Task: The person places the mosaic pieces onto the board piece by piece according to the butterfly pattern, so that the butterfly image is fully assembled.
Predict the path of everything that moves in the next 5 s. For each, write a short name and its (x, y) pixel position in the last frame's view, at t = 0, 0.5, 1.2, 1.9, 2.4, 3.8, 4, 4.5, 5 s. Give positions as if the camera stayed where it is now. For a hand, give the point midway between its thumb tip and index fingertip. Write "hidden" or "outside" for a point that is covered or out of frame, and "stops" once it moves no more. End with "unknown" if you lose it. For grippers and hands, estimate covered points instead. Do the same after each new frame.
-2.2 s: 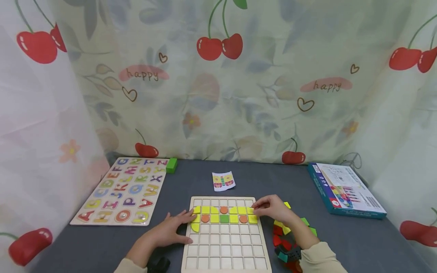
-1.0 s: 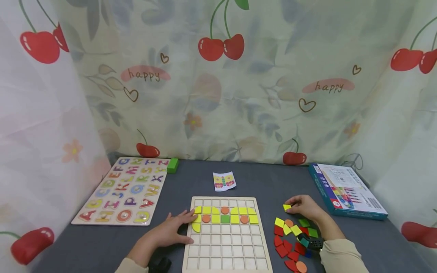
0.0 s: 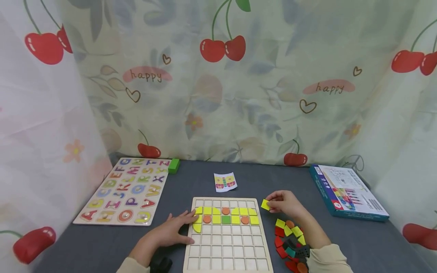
yellow square tile: (266, 205) (237, 214) (209, 222) (207, 227) stops
yellow square tile: (280, 224) (280, 224) (280, 224) (280, 224) (280, 224) (280, 223) (280, 223) (279, 222) (261, 215)
right hand: (264, 199) (237, 209) (210, 216) (207, 220) (210, 221) (277, 219) (279, 221) (278, 217) (261, 209)

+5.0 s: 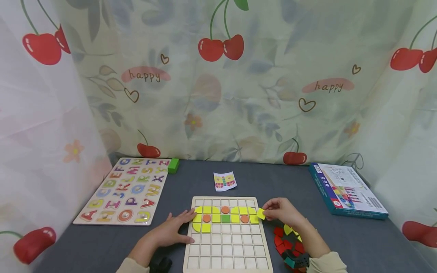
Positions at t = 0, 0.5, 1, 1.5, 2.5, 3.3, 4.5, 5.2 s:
yellow square tile: (261, 214) (237, 218) (218, 227) stops
green square tile: (305, 222) (305, 222) (305, 222) (305, 222) hidden (305, 222) (297, 215) (263, 217)
right hand: (260, 208) (238, 211) (219, 220) (217, 222) (271, 212) (300, 218) (293, 212) (261, 212)

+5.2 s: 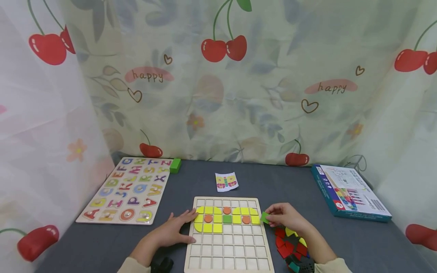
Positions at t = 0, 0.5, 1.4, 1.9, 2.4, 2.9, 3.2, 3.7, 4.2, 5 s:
green square tile: (265, 218) (238, 220) (227, 228) stops
yellow square tile: (298, 231) (298, 231) (298, 231) (298, 231) (298, 231) (298, 231) (297, 230) (296, 231) (293, 229) (261, 226)
right hand: (262, 213) (237, 213) (228, 222) (237, 223) (267, 221) (292, 224) (295, 226) (295, 229) (290, 223) (259, 219)

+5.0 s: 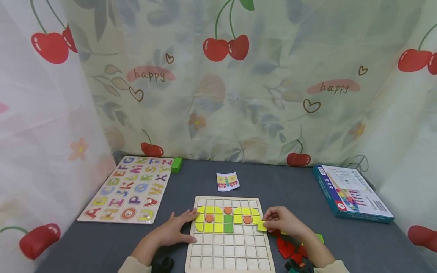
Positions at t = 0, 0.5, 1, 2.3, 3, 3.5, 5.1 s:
yellow square tile: (262, 226) (243, 226) (238, 228) stops
yellow square tile: (307, 243) (307, 243) (307, 243) (307, 243) (306, 243) (307, 244) (249, 228)
right hand: (260, 219) (242, 220) (238, 223) (294, 228) (304, 240) (303, 239) (248, 222)

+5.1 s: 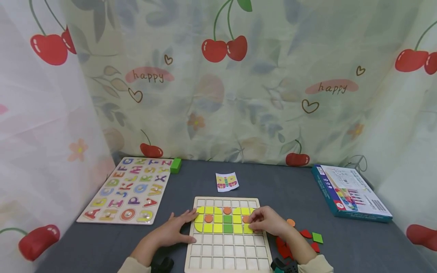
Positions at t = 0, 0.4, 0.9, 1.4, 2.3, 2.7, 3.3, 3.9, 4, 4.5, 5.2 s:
yellow quarter-circle tile: (284, 231) (284, 231) (284, 231) (284, 230) (285, 231) (285, 227) (281, 223) (266, 223) (264, 223) (259, 226) (257, 228)
right hand: (247, 222) (247, 222) (264, 217) (282, 223) (281, 229) (280, 223) (276, 219) (262, 215) (260, 215) (257, 218) (256, 223)

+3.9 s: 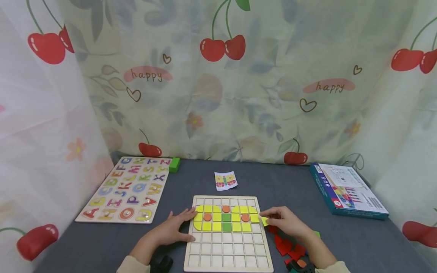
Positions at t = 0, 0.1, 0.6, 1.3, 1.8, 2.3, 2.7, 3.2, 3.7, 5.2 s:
yellow quarter-circle tile: (264, 221) (263, 221) (257, 225) stops
red quarter-circle tile: (287, 245) (287, 245) (287, 245) (287, 245) (287, 245) (287, 245) (287, 242) (288, 241) (286, 237) (258, 237)
right hand: (260, 213) (258, 214) (255, 217) (254, 221) (268, 214) (278, 226) (281, 237) (282, 237) (279, 232) (258, 233)

